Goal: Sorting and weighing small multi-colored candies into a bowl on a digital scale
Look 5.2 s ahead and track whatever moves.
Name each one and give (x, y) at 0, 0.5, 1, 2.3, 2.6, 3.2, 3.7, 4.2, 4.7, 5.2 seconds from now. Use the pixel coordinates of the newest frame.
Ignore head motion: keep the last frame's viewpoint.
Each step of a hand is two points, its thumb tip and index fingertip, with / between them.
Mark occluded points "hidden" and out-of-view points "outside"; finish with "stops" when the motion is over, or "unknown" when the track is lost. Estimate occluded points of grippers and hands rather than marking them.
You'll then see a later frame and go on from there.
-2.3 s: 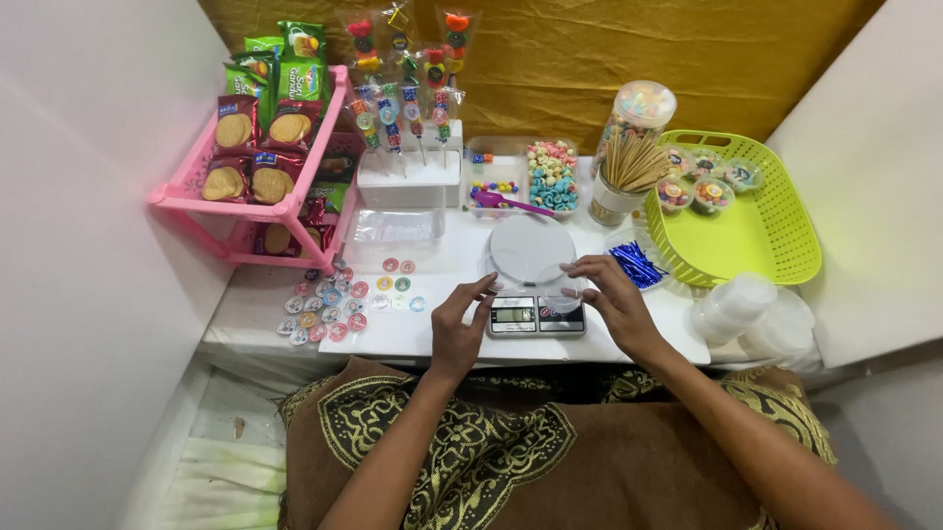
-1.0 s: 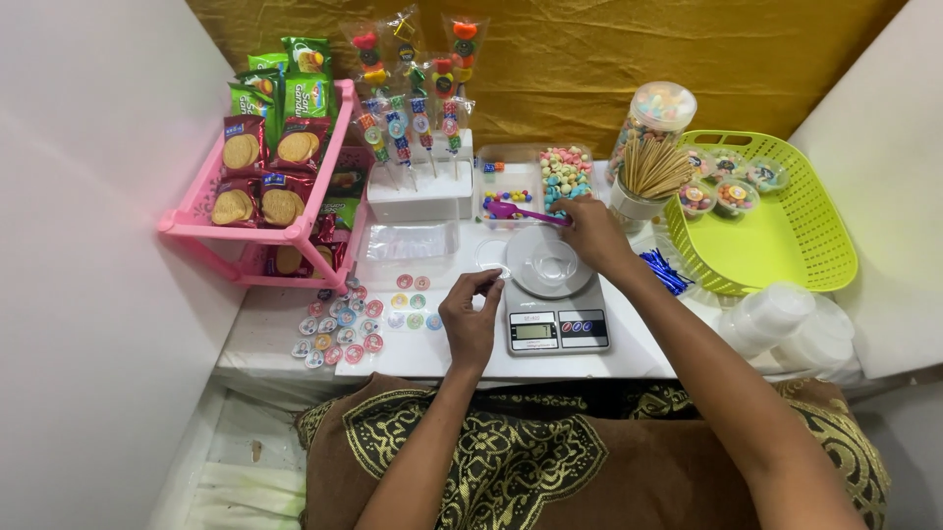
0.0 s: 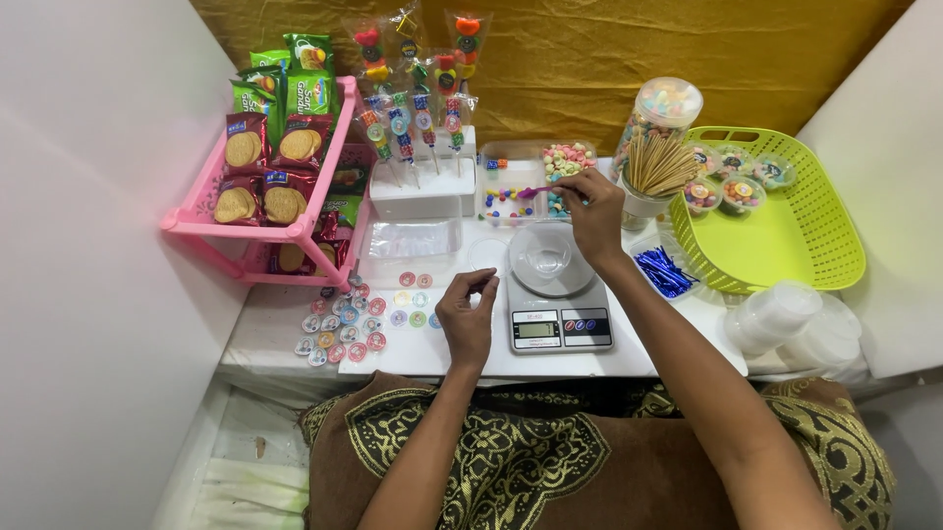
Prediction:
purple plastic spoon: (545, 190) (540, 192) (531, 196) (518, 199) (519, 203) (518, 202) (521, 198) (523, 202) (532, 198) (584, 222)
right hand: (554, 186)/(551, 186) (549, 191)/(547, 191) (558, 194)/(545, 189) (557, 189)/(539, 191) (557, 195)/(539, 196) (558, 186)/(538, 190) (562, 180)/(543, 185) (568, 182)/(548, 187) (581, 185)/(560, 188) (647, 208)/(624, 210)

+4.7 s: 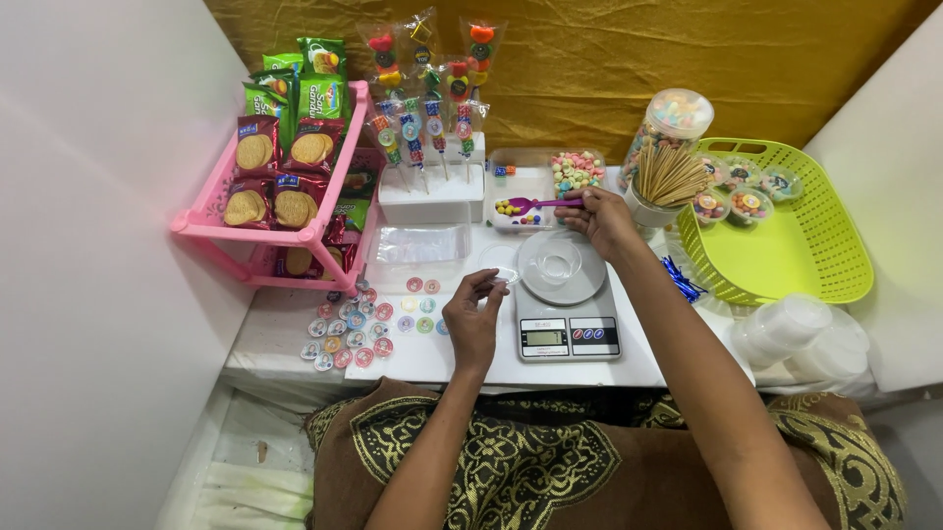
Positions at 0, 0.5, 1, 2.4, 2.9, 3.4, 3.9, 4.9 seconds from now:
purple plastic spoon: (541, 203) (594, 227) (582, 254) (581, 247) (550, 197) (545, 198) (541, 200) (537, 205)
right hand: (589, 191)/(568, 193) (656, 215)/(633, 216) (628, 239)/(606, 244) (618, 232)/(601, 242) (578, 176)/(564, 187) (580, 167)/(565, 176) (565, 163)/(554, 174) (563, 171)/(554, 184)

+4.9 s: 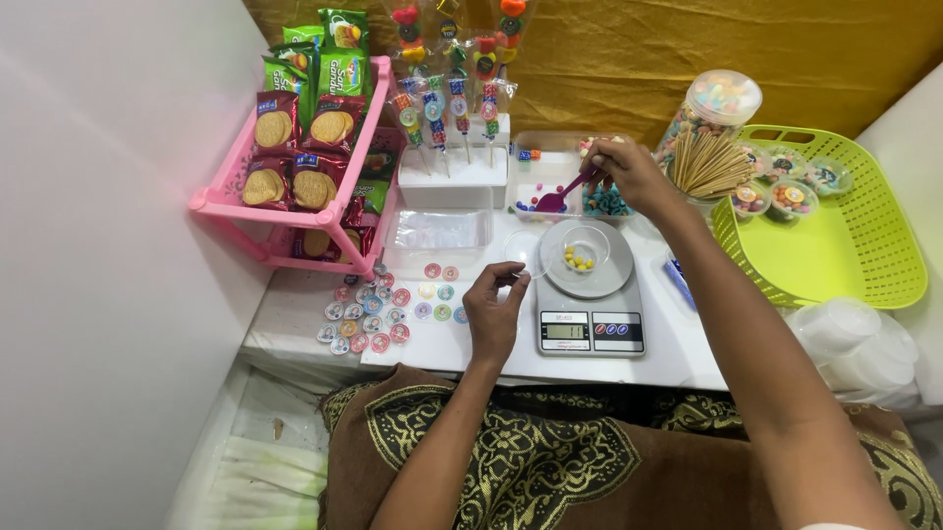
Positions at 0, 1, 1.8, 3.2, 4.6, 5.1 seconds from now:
purple plastic spoon: (566, 191) (596, 187) (620, 253) (608, 255) (562, 181) (567, 182)
right hand: (596, 157)/(586, 170) (656, 160)/(636, 167) (665, 249)/(643, 256) (658, 249)/(624, 253) (562, 171)/(562, 170) (565, 151)/(564, 166)

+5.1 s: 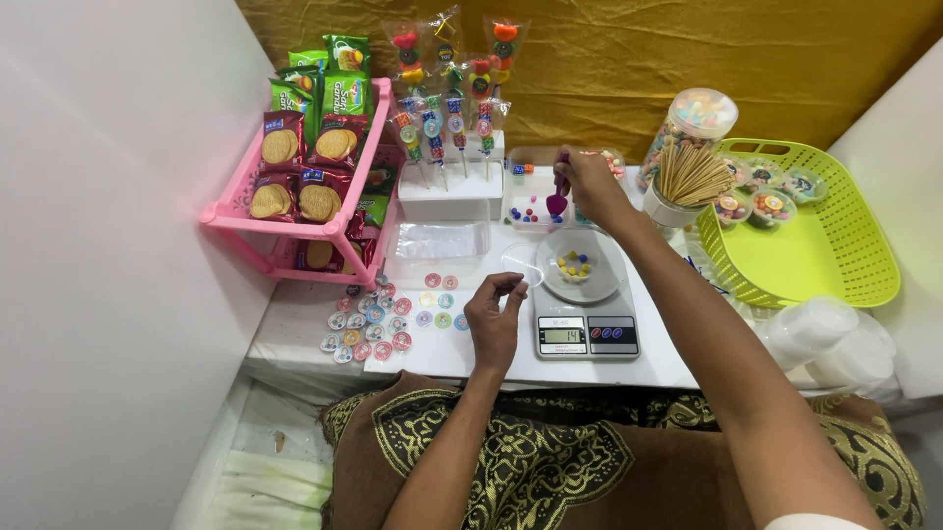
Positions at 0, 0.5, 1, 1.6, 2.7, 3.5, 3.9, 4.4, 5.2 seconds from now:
right hand: (556, 164)/(555, 177) (588, 156)/(578, 170) (587, 153)/(574, 171) (551, 161)/(553, 172) (588, 176)/(578, 181) (572, 159)/(564, 173) (577, 168)/(565, 174) (591, 179)/(585, 185) (603, 178)/(600, 181)

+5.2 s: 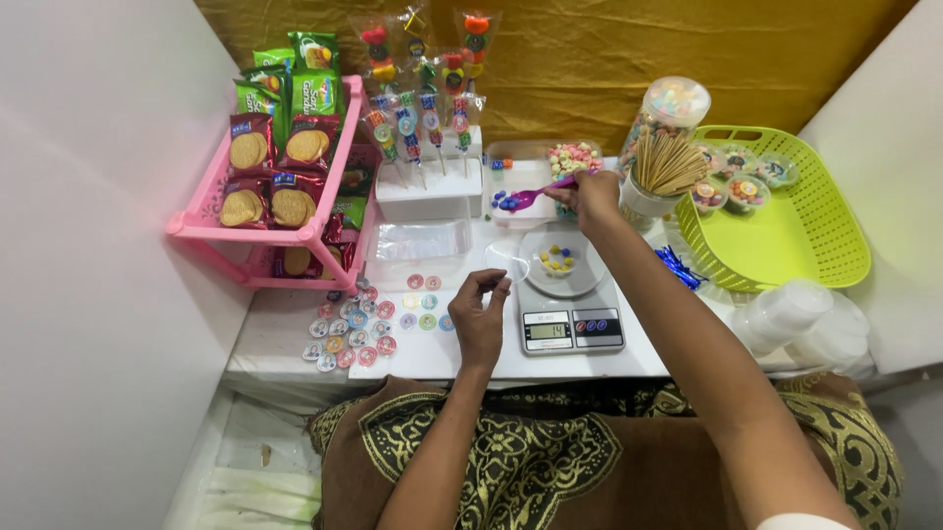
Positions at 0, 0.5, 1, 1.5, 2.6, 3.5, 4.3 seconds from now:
purple plastic spoon: (542, 190) (600, 226) (588, 250) (602, 236) (592, 237) (522, 180) (528, 200)
right hand: (584, 172)/(581, 176) (645, 197)/(634, 209) (604, 233)/(596, 243) (642, 211)/(626, 223) (637, 212)/(620, 221) (548, 164)/(533, 166) (567, 177)/(551, 183)

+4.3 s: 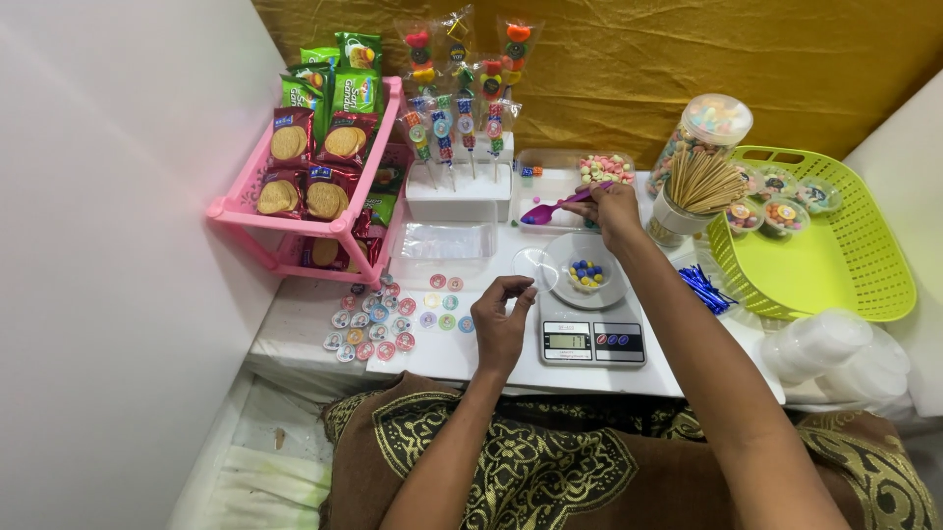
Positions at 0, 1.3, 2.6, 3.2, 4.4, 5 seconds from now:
purple plastic spoon: (557, 206) (641, 248) (636, 267) (633, 270) (663, 256) (647, 240)
left hand: (536, 287)/(534, 283) (532, 287)/(534, 282) (522, 325)/(536, 310) (535, 316)/(537, 306) (540, 298)/(529, 249) (529, 292)/(532, 268)
right hand: (598, 185)/(581, 190) (689, 234)/(665, 239) (679, 258)/(652, 263) (679, 259)/(652, 265) (721, 252)/(690, 250) (706, 233)/(676, 232)

